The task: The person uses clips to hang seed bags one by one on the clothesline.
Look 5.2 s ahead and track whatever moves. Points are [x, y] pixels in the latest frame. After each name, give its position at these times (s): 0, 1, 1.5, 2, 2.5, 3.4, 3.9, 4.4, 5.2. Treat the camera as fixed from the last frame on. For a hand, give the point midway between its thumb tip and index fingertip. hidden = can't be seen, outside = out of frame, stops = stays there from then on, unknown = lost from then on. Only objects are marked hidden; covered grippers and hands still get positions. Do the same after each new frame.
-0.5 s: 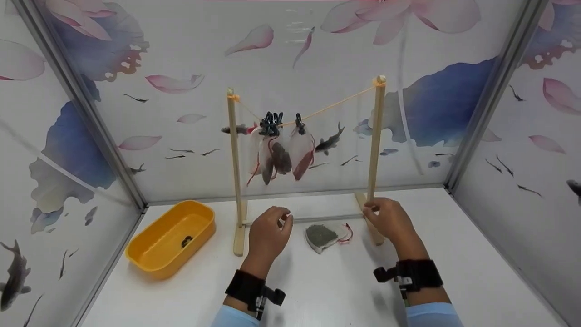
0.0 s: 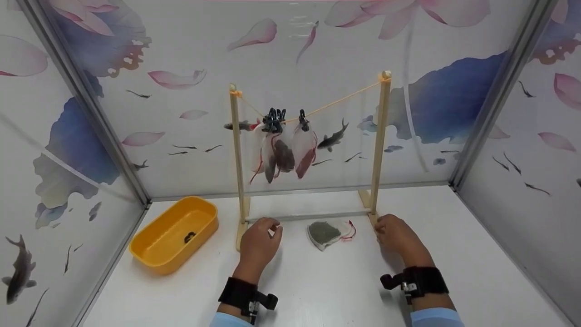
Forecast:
black plastic clip: [189, 238] hidden hidden hidden [304, 213] [342, 202] [344, 207] [345, 207] [312, 145]
mesh bag of gray-green seeds with red drawstring: [325, 233] [325, 233] [325, 233] [325, 233] [325, 233] [332, 233] [322, 242] [304, 251] [236, 176]
right hand: [379, 233] [380, 233] [380, 232] [379, 233] [340, 214] [351, 201] [352, 204] [353, 205] [326, 142]

